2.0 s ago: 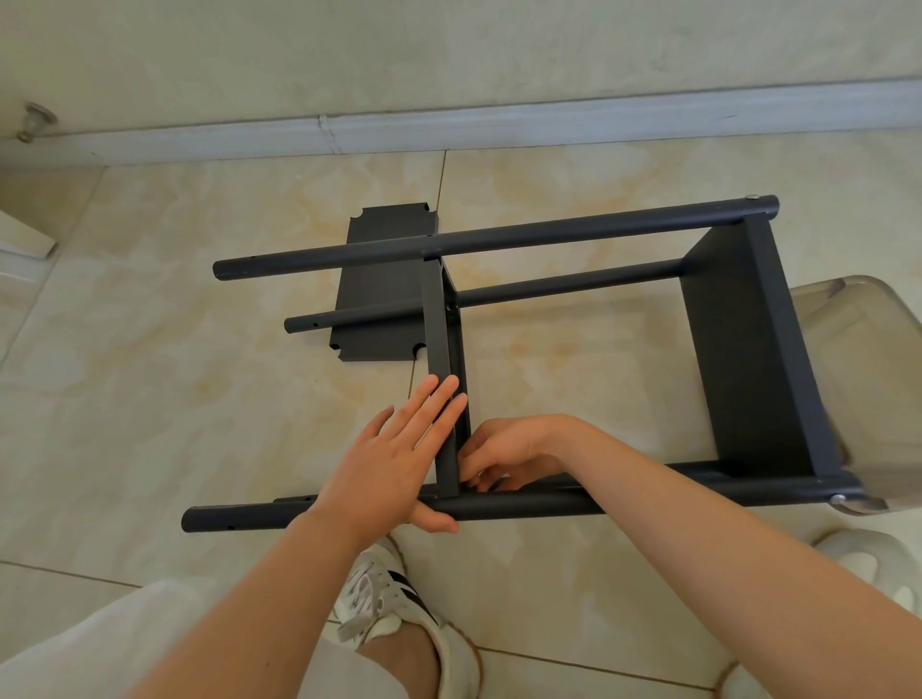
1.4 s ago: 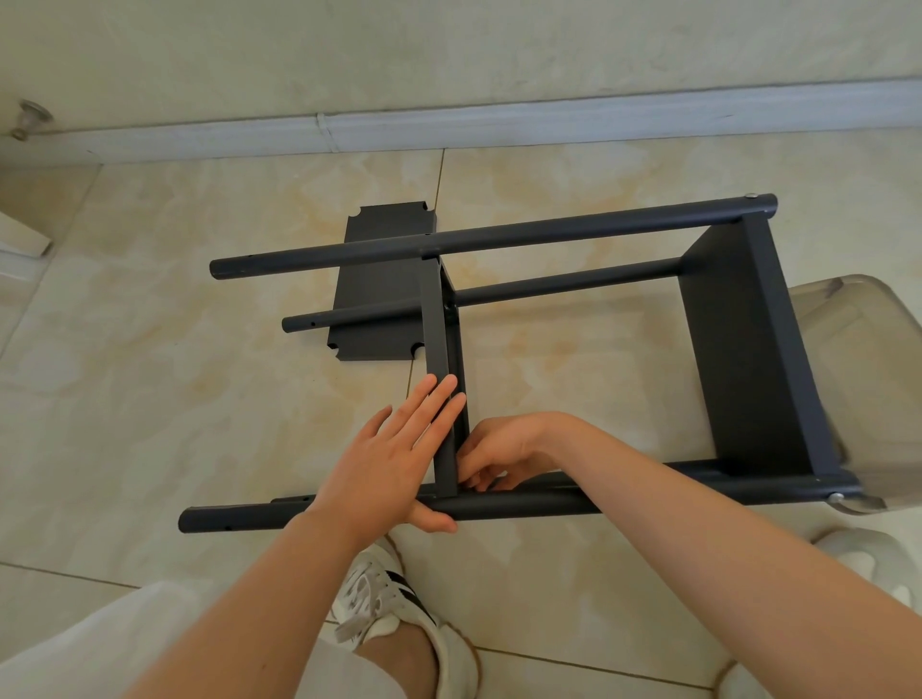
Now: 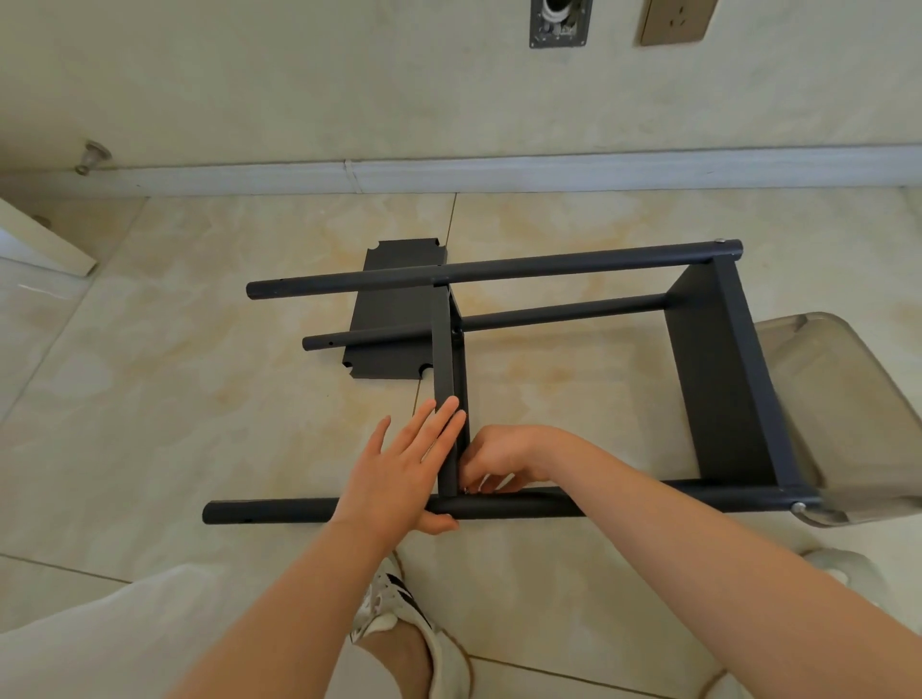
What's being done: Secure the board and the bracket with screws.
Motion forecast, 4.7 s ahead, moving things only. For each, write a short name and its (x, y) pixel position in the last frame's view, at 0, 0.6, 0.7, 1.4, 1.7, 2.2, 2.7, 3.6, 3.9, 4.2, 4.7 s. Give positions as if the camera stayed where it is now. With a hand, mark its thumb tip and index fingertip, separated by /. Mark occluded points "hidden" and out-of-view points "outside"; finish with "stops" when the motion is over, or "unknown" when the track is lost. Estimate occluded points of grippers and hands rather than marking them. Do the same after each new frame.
black shelf rack with four poles: (483, 389) (474, 399) (475, 397) (478, 381) (467, 362) (427, 293) (487, 218) (582, 194) (663, 180) (679, 185) (631, 196)
left hand: (460, 518)/(454, 409) (396, 499)/(405, 517) (407, 502)/(410, 516) (376, 444)/(374, 443) (359, 406)/(355, 404) (318, 220)/(291, 208) (386, 160)/(350, 140) (377, 127)/(364, 102) (463, 63)/(436, 69) (471, 80)/(422, 52) (411, 88)/(360, 63)
right hand: (456, 483)/(453, 488) (484, 497)/(474, 480) (489, 489)/(473, 474) (509, 470)/(477, 453) (501, 446)/(464, 429) (497, 364)/(460, 326) (743, 154)/(753, 152) (913, 50)/outside outside outside outside

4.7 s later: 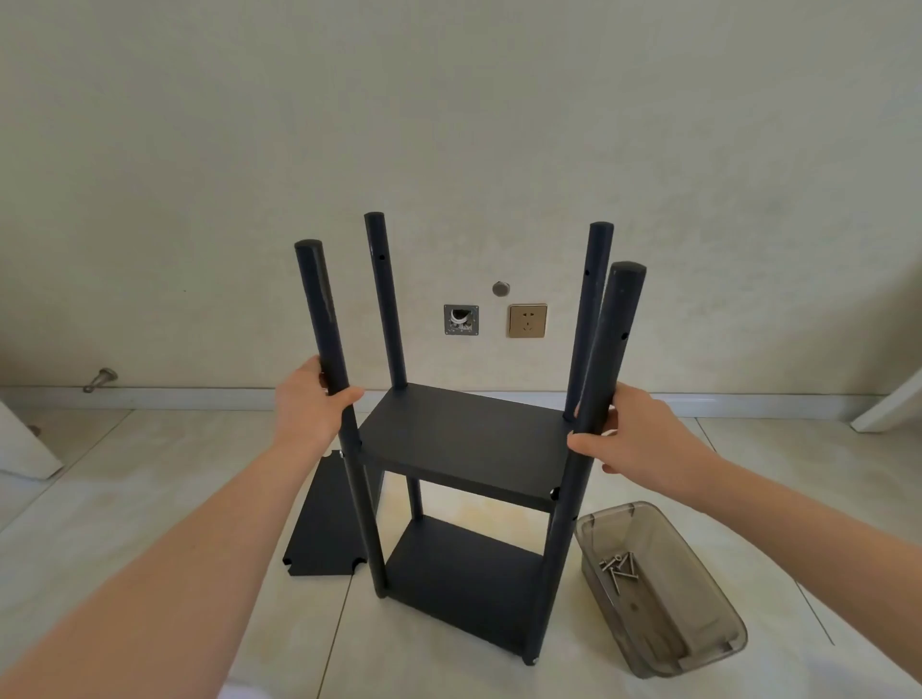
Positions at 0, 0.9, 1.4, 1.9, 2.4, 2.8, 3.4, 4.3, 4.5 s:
translucent gray plastic bin: (660, 588) (660, 588) (660, 588) (660, 588) (660, 588) (653, 586) (597, 698) outside outside
left hand: (361, 388)/(337, 374) (521, 557)/(536, 473) (550, 553)/(522, 477) (550, 544)/(523, 480) (546, 549)/(522, 497) (545, 548)/(519, 509) (545, 551)/(520, 505) stops
right hand: (561, 435)/(578, 413) (529, 481)/(537, 467) (529, 483)/(531, 460) (540, 478)/(537, 456) (627, 606)/(625, 595) (628, 647)/(626, 631) outside (607, 696)/(590, 668) (606, 694)/(589, 684)

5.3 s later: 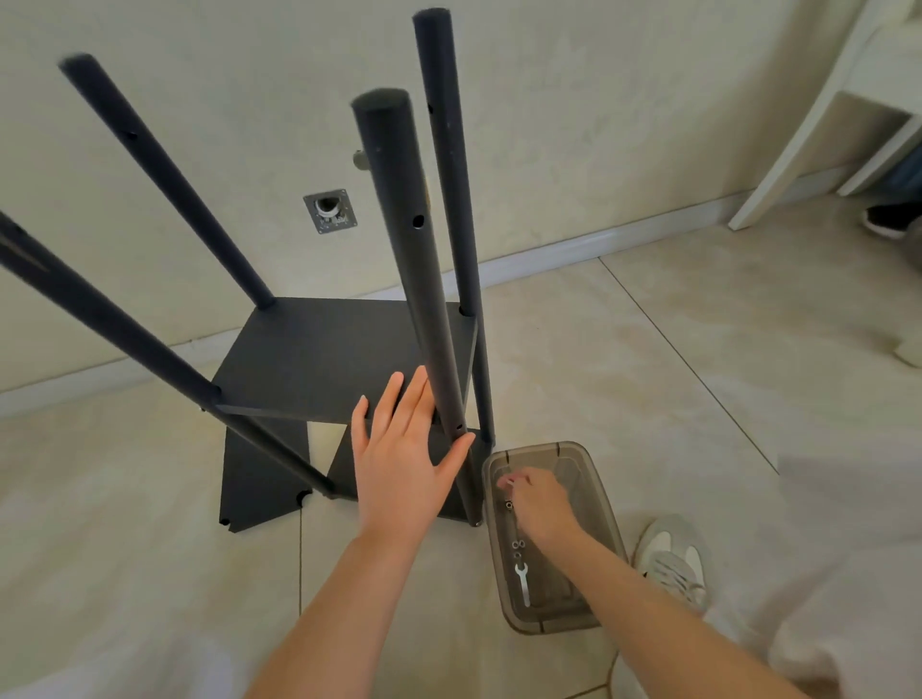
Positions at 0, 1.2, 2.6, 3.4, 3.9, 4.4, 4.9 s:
silver bolt: (509, 481) (476, 432) (470, 437) (467, 427) stops
left hand: (469, 427)/(437, 390) (466, 423)/(431, 380) (467, 431)/(433, 380) (411, 431)/(410, 429) (423, 396)/(438, 406) stops
right hand: (516, 479)/(498, 479) (484, 439)/(474, 427) (460, 447)/(460, 429) (455, 427)/(468, 426) (454, 431)/(466, 425) (450, 423)/(467, 418) (455, 429)/(465, 404)

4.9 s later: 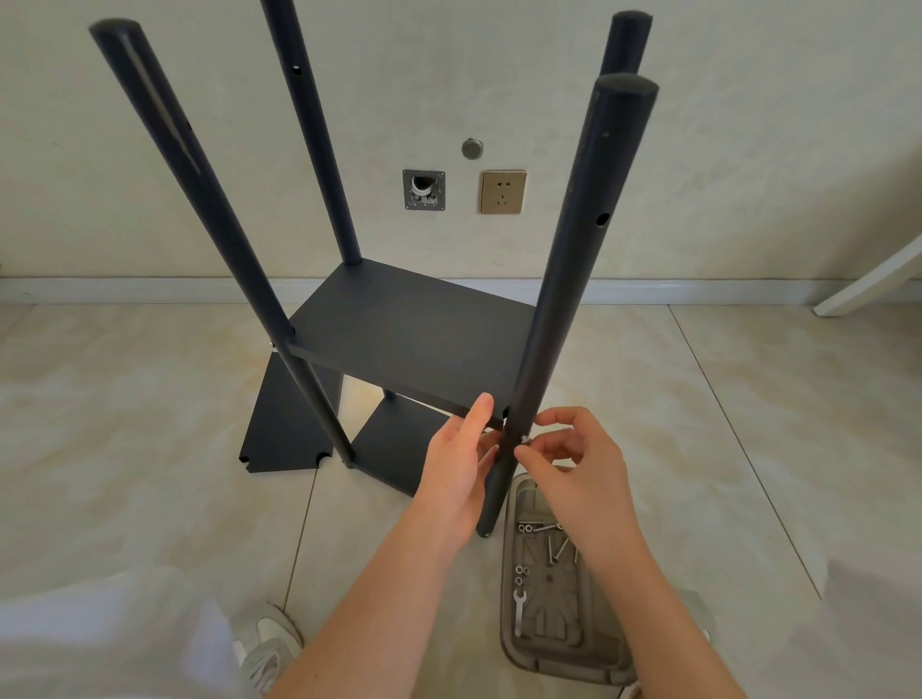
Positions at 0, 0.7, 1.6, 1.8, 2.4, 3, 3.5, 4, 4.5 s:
black shelf rack with four poles: (415, 340) (416, 340) (414, 341) (417, 342) (424, 337) (422, 336) (422, 339) (431, 342) (435, 342)
left hand: (488, 399)/(504, 412) (488, 392)/(504, 401) (503, 416)/(506, 407) (466, 451)/(471, 446) (520, 439)/(511, 393) (521, 431)/(520, 391) (525, 435)/(521, 384) (523, 438)/(516, 402) (523, 439)/(513, 408)
right hand: (515, 443)/(534, 420) (522, 436)/(522, 402) (520, 436)/(521, 399) (518, 434)/(521, 397) (518, 425)/(510, 399) (518, 375)/(514, 391) (525, 389)/(515, 397) (538, 535)/(530, 534) (529, 570)/(524, 559)

